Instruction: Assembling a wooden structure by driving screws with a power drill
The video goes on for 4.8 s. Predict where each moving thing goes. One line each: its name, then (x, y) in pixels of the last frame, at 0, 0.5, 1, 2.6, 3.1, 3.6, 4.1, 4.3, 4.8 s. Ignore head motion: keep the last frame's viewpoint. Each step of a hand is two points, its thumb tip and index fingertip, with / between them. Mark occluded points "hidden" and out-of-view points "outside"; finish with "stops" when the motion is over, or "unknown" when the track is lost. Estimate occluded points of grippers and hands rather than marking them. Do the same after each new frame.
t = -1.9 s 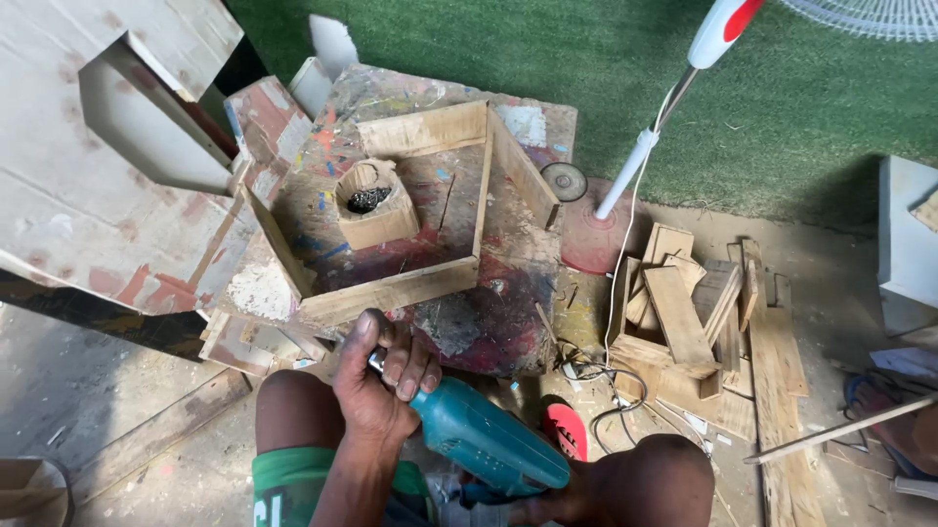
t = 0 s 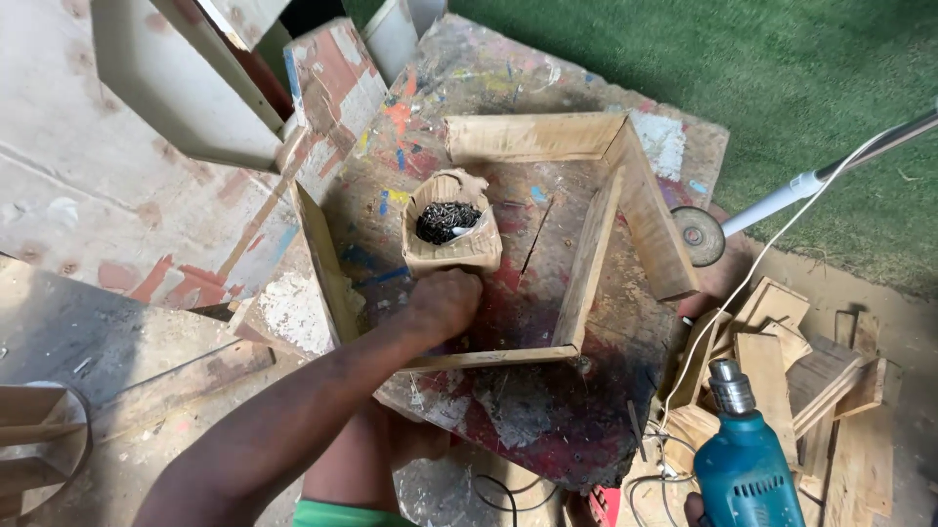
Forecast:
three-panel wooden frame: (476, 359) (476, 359) (476, 359) (476, 359) (476, 359) (476, 359) (436, 352) (438, 348) (573, 374)
thin drill bit: hidden (558, 280) (697, 473) hidden hidden (627, 426) (800, 382) (812, 382) (699, 391)
left hand: (474, 285)/(463, 300) (558, 307)/(567, 261) (702, 485)/(710, 451) (640, 432)/(687, 490) (635, 428)/(685, 486) (614, 437)/(685, 453) (549, 350)/(539, 287) (548, 341)/(533, 318) (663, 304)/(577, 275)

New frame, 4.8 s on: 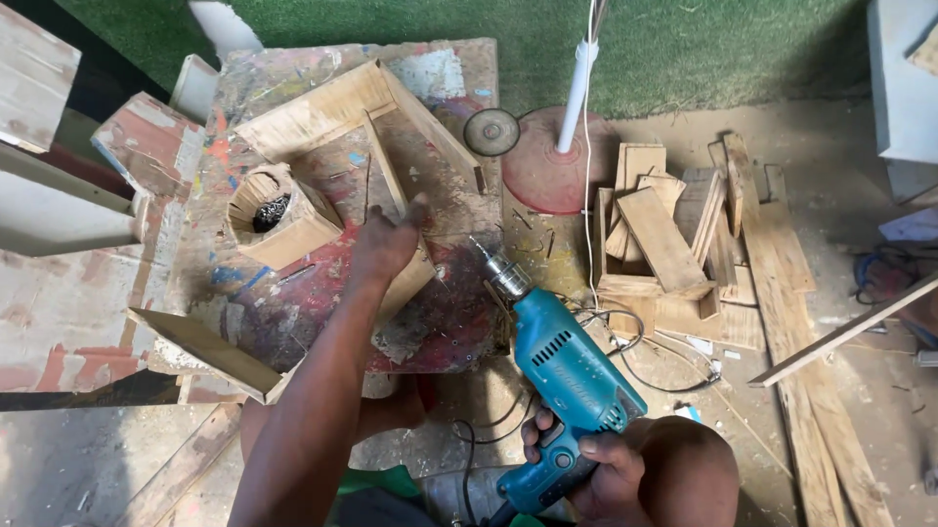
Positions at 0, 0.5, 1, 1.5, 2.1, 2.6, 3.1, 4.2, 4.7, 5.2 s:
teal power drill: (569, 369) (525, 375) (494, 377) (494, 381) (487, 382) (485, 385) (487, 382) stops
three-panel wooden frame: (402, 285) (400, 296) (403, 295) (394, 300) (396, 301) (401, 303) (400, 299) (394, 301) (390, 300) (385, 307)
thin drill bit: (479, 247) (461, 277) (453, 281) (454, 282) (449, 283) stops
left hand: (426, 195)/(382, 210) (428, 219)/(414, 231) (434, 220)/(421, 230) (417, 221)/(403, 223) (415, 222)/(411, 227) (433, 231)/(425, 231) (437, 225)/(422, 229) (435, 226)/(415, 228) (436, 228)/(410, 227) (433, 215)/(399, 217)
right hand: (586, 444)/(547, 410) (527, 427)/(504, 400) (484, 422)/(466, 395) (476, 421)/(469, 397) (469, 425)/(461, 398) (464, 426)/(461, 406) (464, 425)/(460, 402) stops

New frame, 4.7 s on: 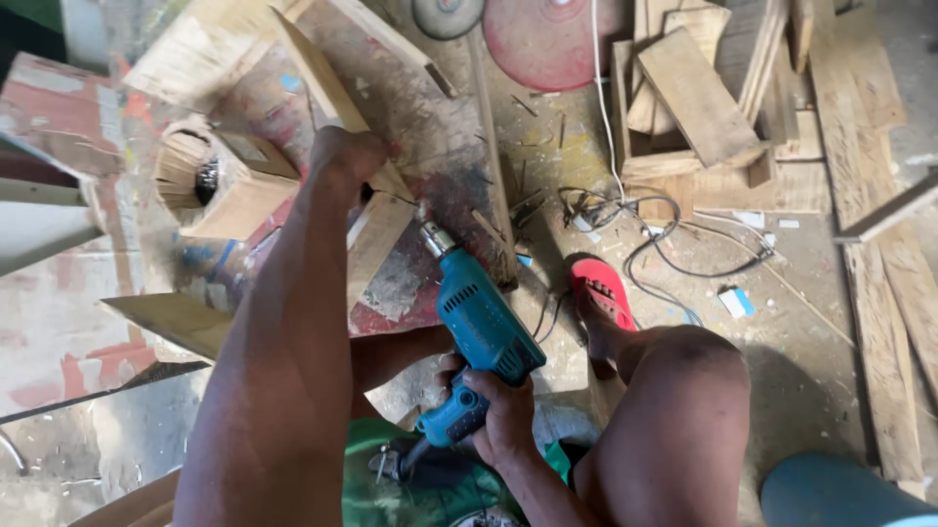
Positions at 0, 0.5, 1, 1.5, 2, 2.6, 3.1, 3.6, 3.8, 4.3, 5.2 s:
teal power drill: (482, 322) (481, 326) (485, 327) (484, 327) (483, 332) (498, 366) (499, 350) (494, 340) (491, 343) stops
three-panel wooden frame: (369, 249) (361, 261) (343, 284) (340, 287) (341, 284) (351, 313) (347, 306) (343, 301) (342, 297) (346, 291) (349, 279)
thin drill bit: (421, 220) (418, 221) (417, 222) (419, 222) (418, 226) (435, 255) (430, 245) (424, 236) stops
left hand: (398, 153)/(370, 157) (385, 140)/(349, 149) (345, 188)/(393, 145) (352, 189)/(389, 170) (358, 184)/(374, 176) (374, 212)/(402, 209) (369, 218)/(401, 202) (360, 211)/(391, 206) (364, 214)/(391, 202) (365, 197)/(388, 208) (367, 195)/(393, 204)
right hand: (463, 380)/(463, 354) (462, 377)/(462, 348) (468, 377)/(469, 348) (467, 374)/(464, 348) (471, 381)/(461, 362) (485, 423)/(471, 401) (484, 402)/(478, 372) (481, 384)/(476, 359) (479, 386)/(480, 358) (480, 388)/(469, 362) (475, 392)/(457, 378)

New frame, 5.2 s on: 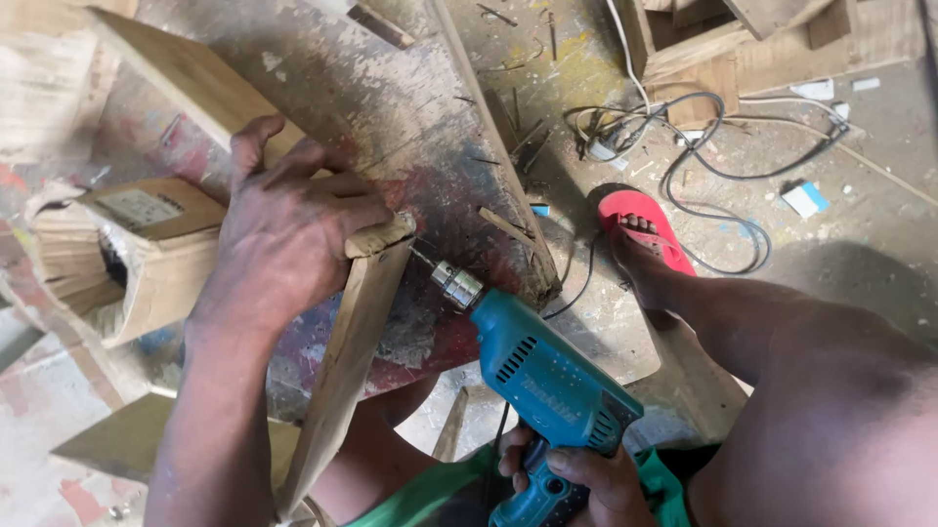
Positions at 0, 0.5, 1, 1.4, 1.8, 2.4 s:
three-panel wooden frame: (347, 359) (347, 350) (346, 343) (347, 339) (349, 333) (351, 331)
right hand: (553, 455)/(520, 424) (550, 454)/(515, 423) (542, 452)/(521, 426) (539, 450)/(525, 428) (541, 448)/(525, 425) (525, 449)/(508, 429)

